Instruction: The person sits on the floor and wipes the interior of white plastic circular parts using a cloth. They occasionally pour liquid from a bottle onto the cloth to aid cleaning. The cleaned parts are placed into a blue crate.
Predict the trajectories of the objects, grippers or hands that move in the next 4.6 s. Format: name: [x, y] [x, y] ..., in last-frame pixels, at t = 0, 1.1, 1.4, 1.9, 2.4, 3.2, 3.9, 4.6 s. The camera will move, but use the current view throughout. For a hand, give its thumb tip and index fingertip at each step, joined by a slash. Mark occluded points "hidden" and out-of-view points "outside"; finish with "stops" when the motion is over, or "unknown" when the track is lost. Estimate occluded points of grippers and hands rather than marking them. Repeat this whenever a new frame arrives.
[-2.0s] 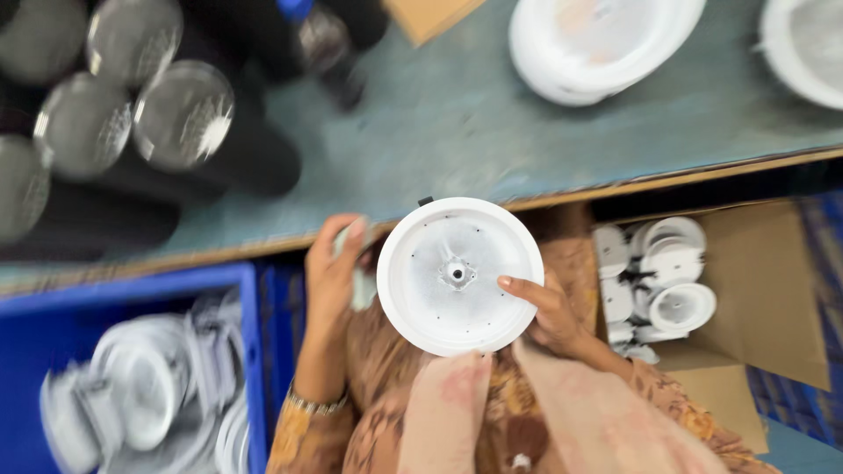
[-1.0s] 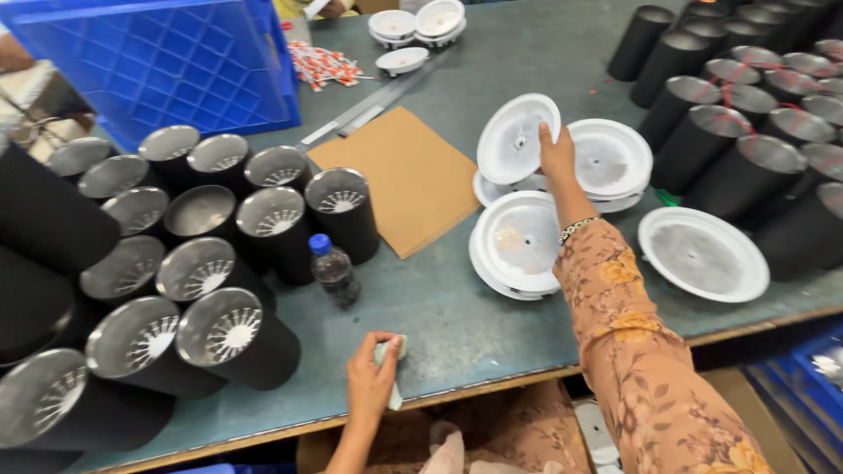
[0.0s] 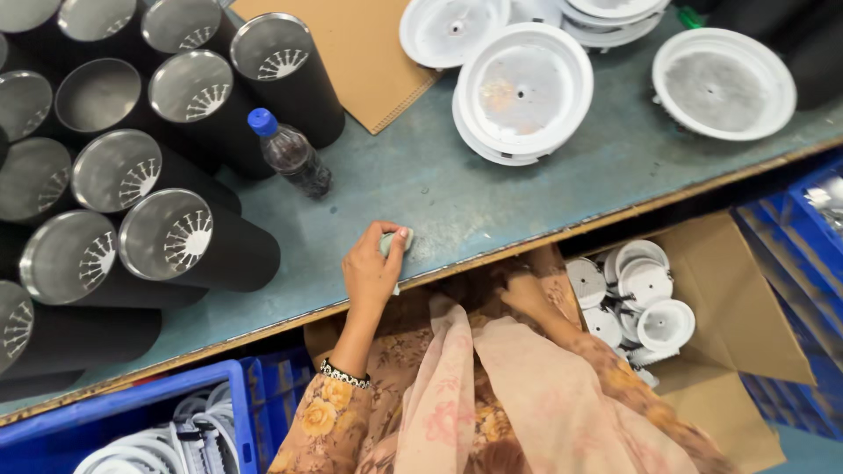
stained white plastic circular part: [524, 88] [524, 88] [524, 88] [476, 122] [478, 123] [420, 279] [423, 270] [417, 272]
pale green cloth: [396, 248] [400, 250] [400, 256] [396, 253] [395, 252] [356, 294] hidden hidden
left hand: [403, 230]/[394, 233] [407, 232]/[399, 231] [405, 237]/[399, 236] [402, 233]/[395, 233] [399, 230]/[392, 232] [343, 267]/[343, 253] [382, 231]/[391, 223] [381, 227]/[387, 218]
right hand: [497, 286]/[501, 280] [464, 325]/[461, 319] [627, 66]/[638, 44] [525, 139]/[558, 94] [539, 107]/[543, 67] [453, 219]/[442, 198] [452, 221]/[442, 202] [443, 222]/[432, 203]

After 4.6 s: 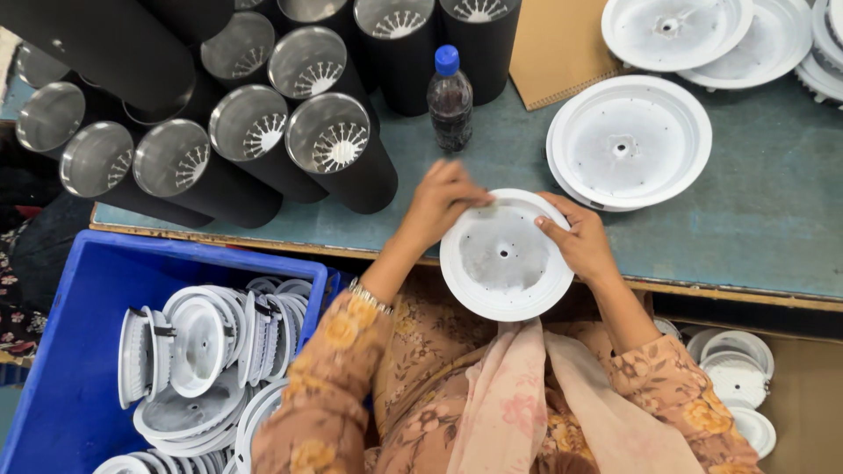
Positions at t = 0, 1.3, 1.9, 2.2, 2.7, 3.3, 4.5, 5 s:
stained white plastic circular part: [506, 254] [502, 242] [503, 237] [502, 238] [501, 228] [516, 209] [517, 203] [519, 194]
pale green cloth: hidden [551, 302] [431, 290] [443, 298] [464, 313] [466, 279] [454, 228] [460, 244]
left hand: [480, 202]/[489, 196] [527, 307]/[549, 305] [428, 280]/[432, 266] [485, 304]/[487, 292] [468, 273]/[462, 267] [466, 244]/[463, 239] [472, 187]/[458, 173] [470, 210]/[455, 190]
right hand: [536, 221]/[532, 199] [535, 213]/[535, 193] [538, 210]/[537, 190] [539, 211]/[539, 191] [544, 206]/[546, 188] [568, 199]/[573, 179] [556, 193]/[561, 163] [558, 180]/[565, 150]

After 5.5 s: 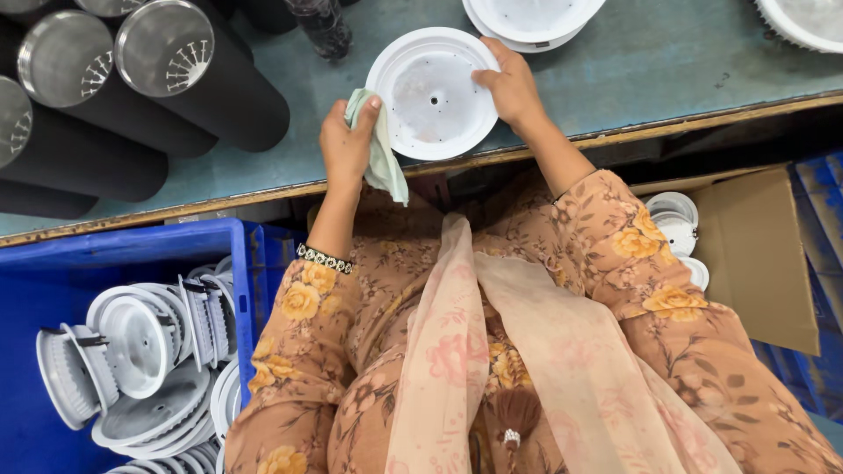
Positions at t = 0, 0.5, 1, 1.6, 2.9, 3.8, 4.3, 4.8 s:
stained white plastic circular part: [433, 95] [433, 94] [443, 97] [444, 94] [443, 81] [427, 97] [392, 108] [419, 105]
pale green cloth: [379, 151] [384, 160] [382, 137] [375, 200] [372, 150] [375, 177] [342, 166] [345, 151]
left hand: [377, 104]/[365, 117] [396, 126]/[369, 111] [375, 88]/[378, 107] [378, 181]/[372, 169] [373, 108]/[369, 100] [370, 144]/[367, 136] [325, 115]/[322, 108] [349, 99]/[343, 88]
right hand: [474, 75]/[471, 43] [477, 73]/[472, 43] [484, 81]/[478, 46] [485, 75]/[485, 32] [485, 66]/[496, 22] [481, 70]/[481, 69] [469, 60]/[469, 75] [445, 70]/[441, 55]

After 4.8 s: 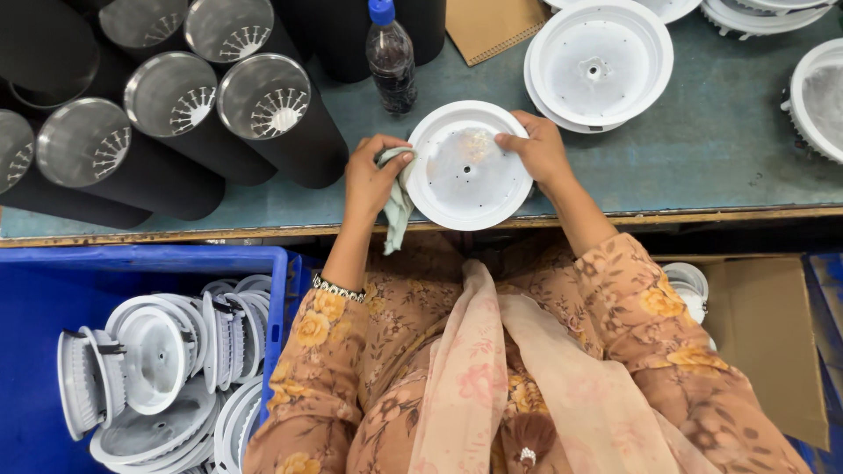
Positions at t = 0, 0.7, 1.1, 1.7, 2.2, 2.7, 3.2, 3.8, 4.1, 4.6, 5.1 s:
pale green cloth: [396, 200] [416, 231] [472, 237] [529, 207] [488, 224] [530, 190] [514, 206] [539, 184] [523, 199] [522, 197] [401, 178]
left hand: [408, 155]/[404, 144] [425, 197]/[425, 189] [470, 233]/[479, 225] [525, 199]/[532, 183] [468, 230]/[486, 222] [532, 217]/[543, 187] [495, 229]/[520, 203] [520, 211]/[538, 178] [495, 229]/[523, 196] [498, 226]/[523, 198] [393, 195]/[424, 163]
right hand: [497, 139]/[493, 126] [511, 143]/[509, 127] [511, 143]/[511, 119] [516, 147]/[514, 127] [512, 146]/[510, 124] [515, 145]/[513, 123] [521, 133]/[514, 121] [529, 125]/[517, 114] [535, 126]/[520, 116] [526, 132]/[521, 116] [521, 137]/[516, 121]

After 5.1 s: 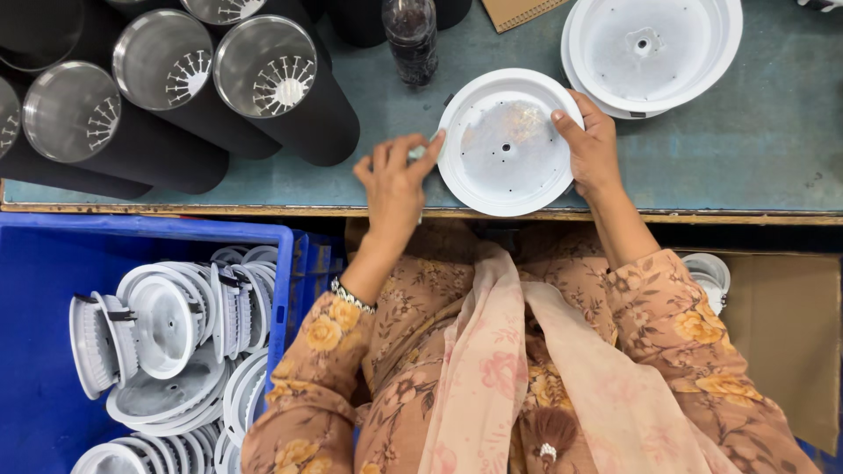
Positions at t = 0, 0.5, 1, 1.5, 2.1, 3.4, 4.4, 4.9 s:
stained white plastic circular part: [508, 142] [510, 140] [509, 140] [511, 140] [506, 142] [497, 156] [168, 320] outside
pale green cloth: [418, 154] [435, 124] [443, 209] [556, 262] [449, 272] [467, 249] outside outside
left hand: [409, 171]/[444, 138] [432, 137]/[454, 108] [437, 220]/[459, 186] [531, 272]/[570, 254] [437, 235]/[454, 240] [483, 225]/[485, 232] [154, 395]/[178, 415] outside
right hand: [554, 113]/[550, 93] [558, 111]/[555, 91] [559, 111]/[554, 91] [565, 108]/[559, 90] [549, 118]/[549, 91] [572, 109]/[540, 97] [583, 122]/[561, 119] unknown

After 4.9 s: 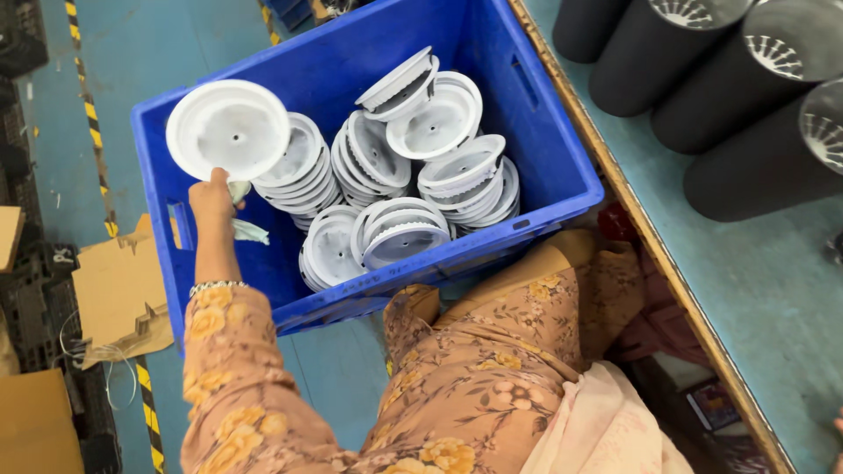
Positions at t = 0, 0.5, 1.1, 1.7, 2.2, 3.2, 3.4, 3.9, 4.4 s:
stained white plastic circular part: [229, 132] [265, 161] hidden hidden hidden hidden hidden hidden hidden
pale green cloth: [244, 215] [286, 213] [501, 209] [785, 319] [776, 320] [778, 323] [784, 321] [784, 322] [792, 300]
left hand: [227, 168]/[238, 185] [264, 173]/[278, 184] [522, 175]/[540, 184] outside outside/[838, 313] [840, 331]/[832, 315] [841, 331]/[836, 317] outside outside

